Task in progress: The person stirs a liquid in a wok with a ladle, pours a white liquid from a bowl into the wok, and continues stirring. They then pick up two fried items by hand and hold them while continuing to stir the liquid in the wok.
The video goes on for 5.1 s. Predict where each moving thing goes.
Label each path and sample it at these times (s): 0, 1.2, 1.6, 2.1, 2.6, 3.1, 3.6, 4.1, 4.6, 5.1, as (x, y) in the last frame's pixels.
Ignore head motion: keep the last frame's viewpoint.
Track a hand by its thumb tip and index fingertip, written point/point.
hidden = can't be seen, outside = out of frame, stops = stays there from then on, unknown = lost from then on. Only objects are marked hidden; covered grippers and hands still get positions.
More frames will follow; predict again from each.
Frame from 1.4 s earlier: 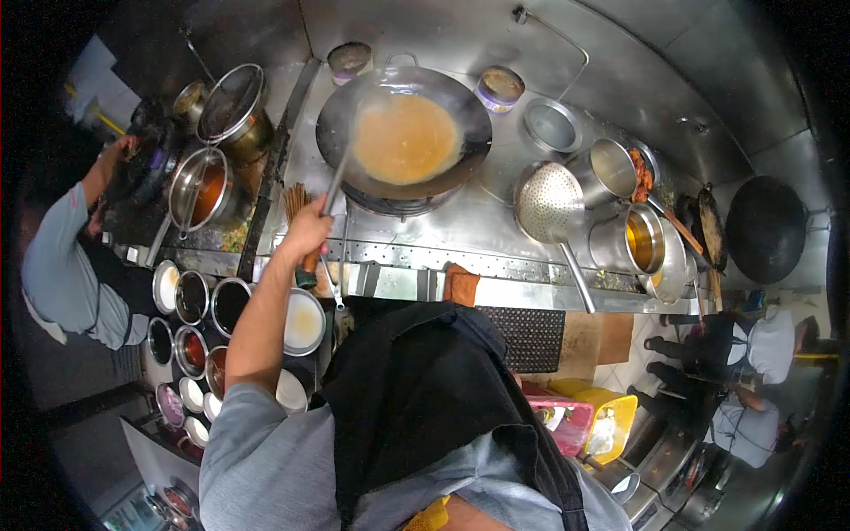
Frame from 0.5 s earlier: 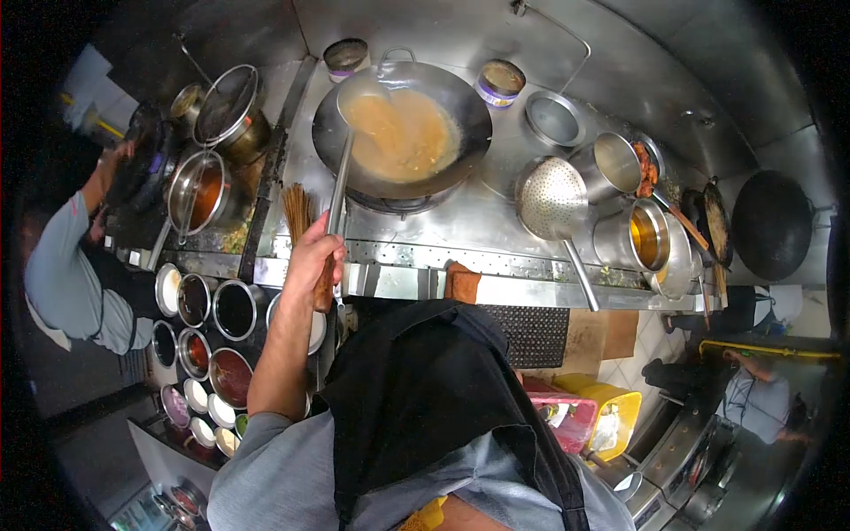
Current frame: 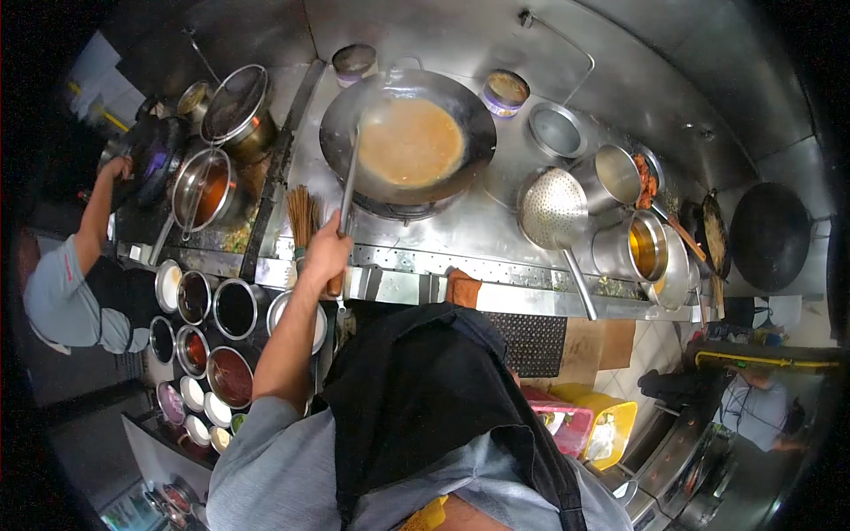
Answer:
long steel ladle with wooden handle: (351, 179) (344, 176) (376, 205) (363, 182) (359, 153) (390, 194) (355, 173) (347, 158) (358, 184) (382, 185)
left hand: (346, 240)/(343, 211) (342, 240)/(333, 210) (353, 248)/(354, 240) (352, 244)/(357, 224) (348, 210)/(345, 182) (366, 224)/(380, 217) (352, 230)/(356, 208) (350, 219)/(346, 200) (352, 229)/(349, 208) (379, 233)/(379, 218)
right hand: (486, 374)/(490, 366) (498, 370)/(497, 369) (490, 373)/(491, 372) (490, 373)/(490, 373) (491, 375)/(492, 377) (487, 379)/(491, 379) (491, 377)/(494, 377) (487, 376)/(490, 373) (490, 383)/(486, 381) (499, 381)/(500, 380)

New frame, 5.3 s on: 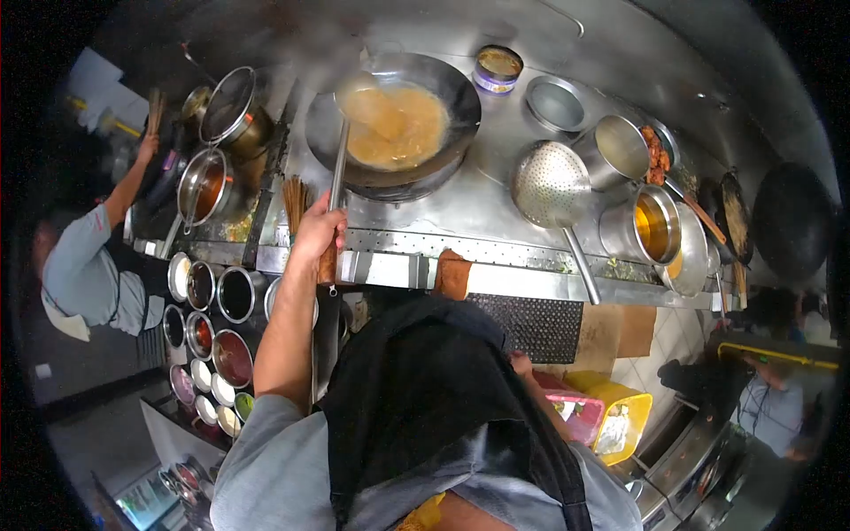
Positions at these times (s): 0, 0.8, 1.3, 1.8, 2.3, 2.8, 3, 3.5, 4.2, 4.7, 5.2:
long steel ladle with wooden handle: (341, 159) (363, 177) (346, 173) (351, 173) (329, 155) (330, 137) (333, 123) (340, 130) (344, 169) (322, 151) (341, 176)
left hand: (345, 213)/(346, 193) (351, 218)/(355, 205) (335, 224)/(336, 202) (337, 220)/(338, 203) (321, 210)/(315, 184) (321, 188)/(316, 160) (314, 172)/(313, 144) (314, 169)/(319, 142) (327, 202)/(332, 193) (319, 202)/(317, 180) (333, 222)/(332, 204)
right hand: (507, 354)/(506, 357) (503, 347)/(502, 349) (497, 355)/(499, 353) (498, 352)/(498, 352) (499, 358)/(500, 355) (500, 352)/(500, 357) (500, 361)/(504, 358) (497, 361)/(498, 359) (493, 364)/(499, 357) (495, 357)/(496, 350) (491, 354)/(492, 348)

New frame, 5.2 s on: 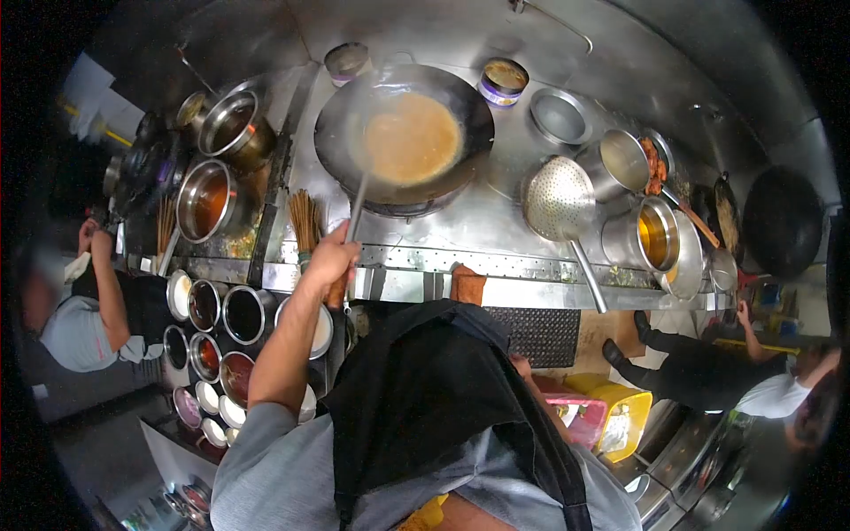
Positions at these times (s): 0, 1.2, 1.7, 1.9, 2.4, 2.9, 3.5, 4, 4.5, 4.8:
long steel ladle with wooden handle: (361, 194) (344, 173) (361, 197) (369, 206) (338, 177) (336, 174) (353, 194) (336, 168) (376, 203) (373, 192)
left hand: (356, 243)/(351, 223) (347, 226)/(339, 199) (351, 248)/(348, 228) (354, 246)/(353, 237) (339, 246)/(331, 217) (331, 240)/(321, 209) (349, 255)/(344, 229) (332, 226)/(320, 196) (356, 248)/(359, 236) (361, 251)/(363, 234)

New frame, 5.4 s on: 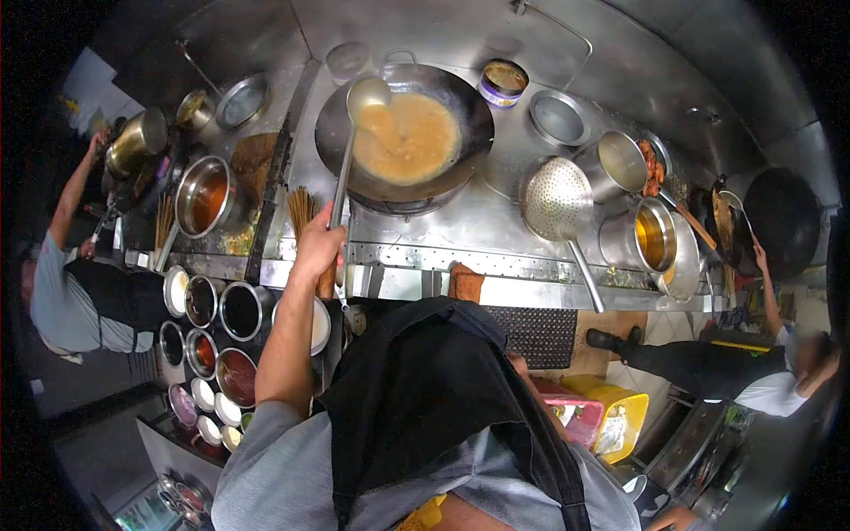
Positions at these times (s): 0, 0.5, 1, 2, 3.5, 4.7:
long steel ladle with wooden handle: (344, 173) (368, 195) (354, 186) (343, 164) (374, 190) (365, 163)
left hand: (344, 230)/(335, 202) (353, 236)/(352, 222) (339, 243)/(343, 227) (343, 222)/(337, 197) (361, 232)/(363, 217) (319, 206)/(337, 175)
right hand: (502, 356)/(500, 354) (500, 360)/(495, 354) (503, 361)/(498, 353) (502, 365)/(499, 356) (504, 368)/(504, 365) (394, 216)/(400, 214)

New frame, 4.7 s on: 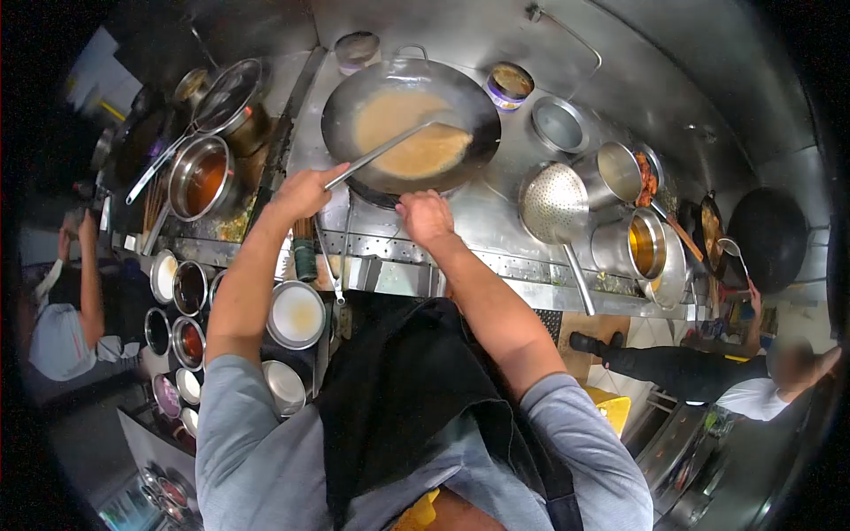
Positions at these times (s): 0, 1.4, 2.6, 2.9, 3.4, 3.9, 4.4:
long steel ladle with wooden handle: (376, 154) (386, 185) (371, 205) (378, 209) (353, 177) (409, 195) (416, 193)
left hand: (325, 194)/(347, 163) (365, 222)/(366, 212) (369, 239)/(371, 222) (364, 233)/(365, 226) (354, 229)/(345, 197) (407, 258)/(393, 229) (420, 264)/(404, 233)
right hand: (401, 209)/(406, 207) (495, 346)/(497, 338) (496, 362)/(492, 363) (495, 363)/(491, 362) (484, 327)/(482, 326) (465, 279)/(458, 280) (458, 276)/(450, 278)

